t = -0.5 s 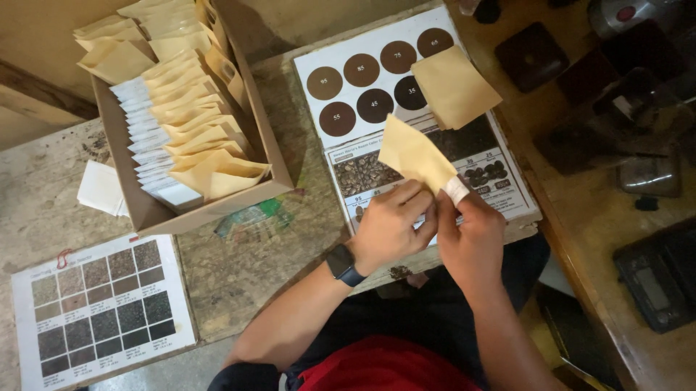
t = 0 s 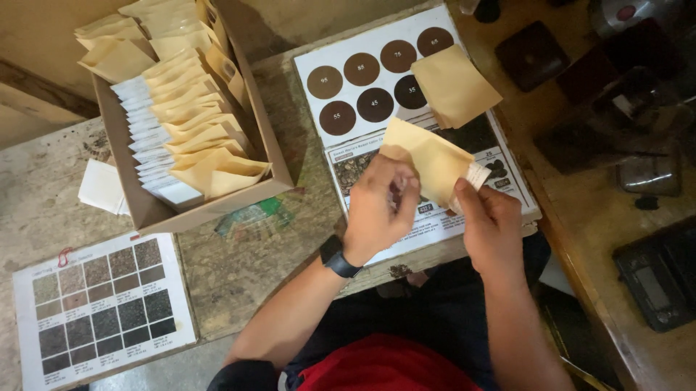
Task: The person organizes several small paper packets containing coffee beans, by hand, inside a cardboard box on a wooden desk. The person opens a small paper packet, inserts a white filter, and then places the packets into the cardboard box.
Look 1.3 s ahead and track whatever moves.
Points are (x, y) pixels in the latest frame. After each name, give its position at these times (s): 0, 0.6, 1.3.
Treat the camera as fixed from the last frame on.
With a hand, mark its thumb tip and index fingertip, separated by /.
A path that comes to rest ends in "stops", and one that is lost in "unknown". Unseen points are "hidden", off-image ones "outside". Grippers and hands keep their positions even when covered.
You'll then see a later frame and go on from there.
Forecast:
tan paper packet: (427, 161) (422, 204) (422, 211)
white coffee filter: (476, 176) (454, 199) (448, 202)
left hand: (413, 178)/(411, 179) (422, 222)/(438, 166) (420, 222)/(440, 170)
right hand: (464, 182)/(461, 220) (433, 214)/(446, 235) (437, 213)/(439, 239)

